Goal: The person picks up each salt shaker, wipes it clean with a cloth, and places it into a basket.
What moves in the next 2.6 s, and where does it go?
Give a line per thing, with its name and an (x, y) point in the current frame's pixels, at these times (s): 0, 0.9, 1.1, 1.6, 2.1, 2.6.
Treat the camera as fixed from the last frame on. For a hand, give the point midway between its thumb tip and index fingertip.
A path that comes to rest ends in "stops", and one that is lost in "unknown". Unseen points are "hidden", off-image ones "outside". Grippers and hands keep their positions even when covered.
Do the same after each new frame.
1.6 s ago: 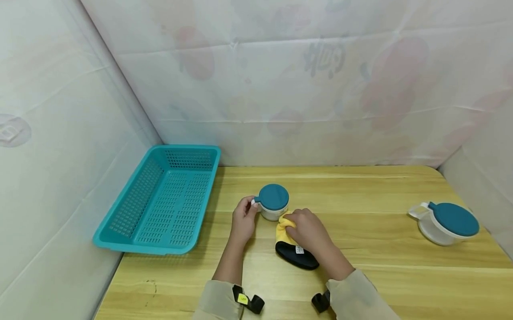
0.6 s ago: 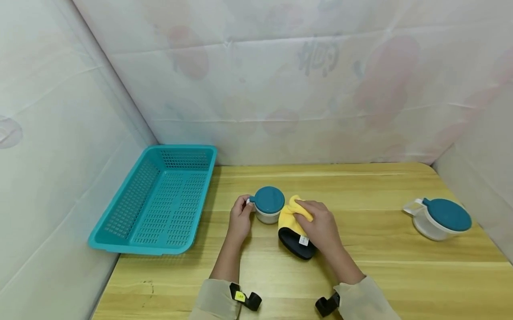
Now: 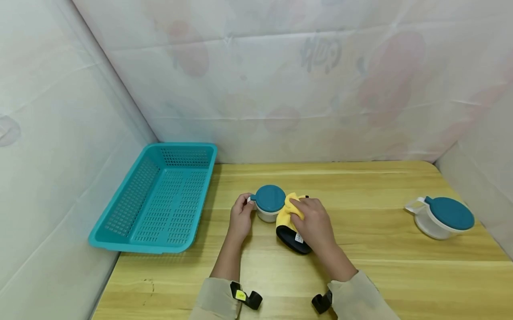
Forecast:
yellow and black cloth: (289, 224) (287, 238) (287, 238) (295, 228) (292, 227) (291, 236)
right hand: (300, 208) (293, 218) (292, 220) (301, 211) (297, 211) (296, 216)

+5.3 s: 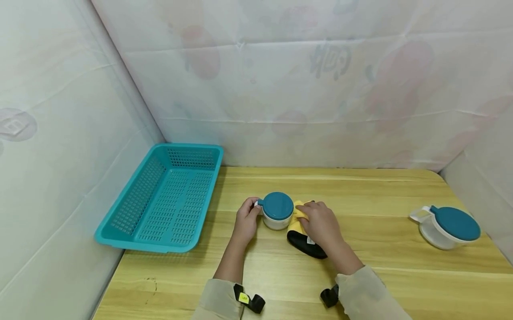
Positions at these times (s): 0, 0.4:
yellow and black cloth: (300, 232) (315, 203)
right hand: (306, 214) (330, 189)

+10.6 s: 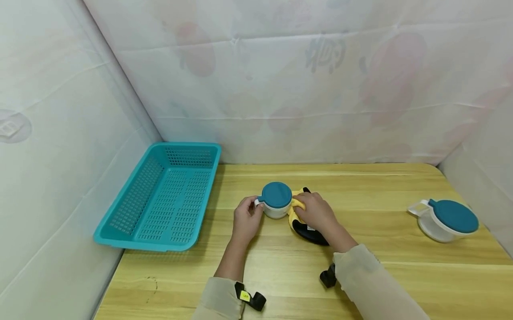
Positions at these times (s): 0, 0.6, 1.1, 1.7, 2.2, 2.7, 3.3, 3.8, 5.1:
yellow and black cloth: (300, 220) (297, 223) (294, 235) (280, 240) (276, 235) (280, 233) (302, 226) (311, 208) (288, 206)
right hand: (301, 203) (301, 210) (297, 222) (281, 228) (280, 222) (285, 220) (307, 210) (319, 190) (288, 196)

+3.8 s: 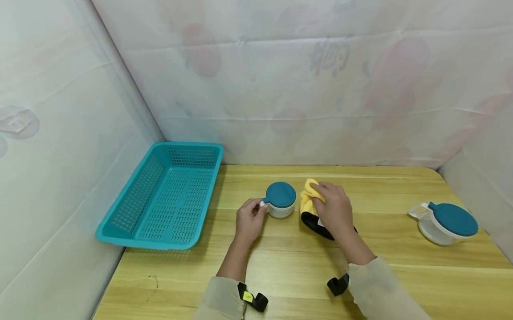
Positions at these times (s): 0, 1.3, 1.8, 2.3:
yellow and black cloth: (312, 209) (289, 207) (297, 211) (300, 213)
right hand: (320, 191) (289, 197) (297, 195) (303, 195)

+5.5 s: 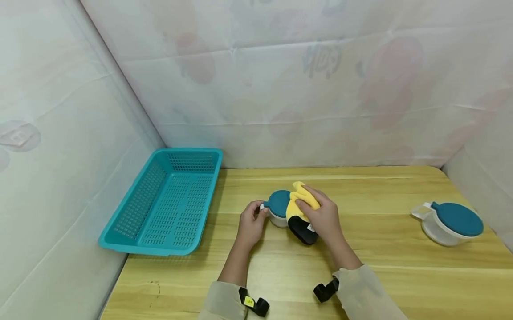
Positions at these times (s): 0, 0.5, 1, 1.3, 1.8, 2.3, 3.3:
yellow and black cloth: (300, 213) (287, 213) (293, 217) (296, 217) (307, 218) (300, 221) (306, 208)
right hand: (308, 193) (291, 206) (295, 208) (299, 206) (313, 202) (304, 204) (309, 187)

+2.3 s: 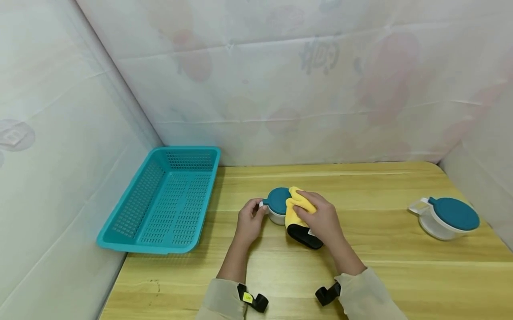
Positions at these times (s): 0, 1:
yellow and black cloth: (299, 218) (305, 205)
right hand: (303, 201) (307, 185)

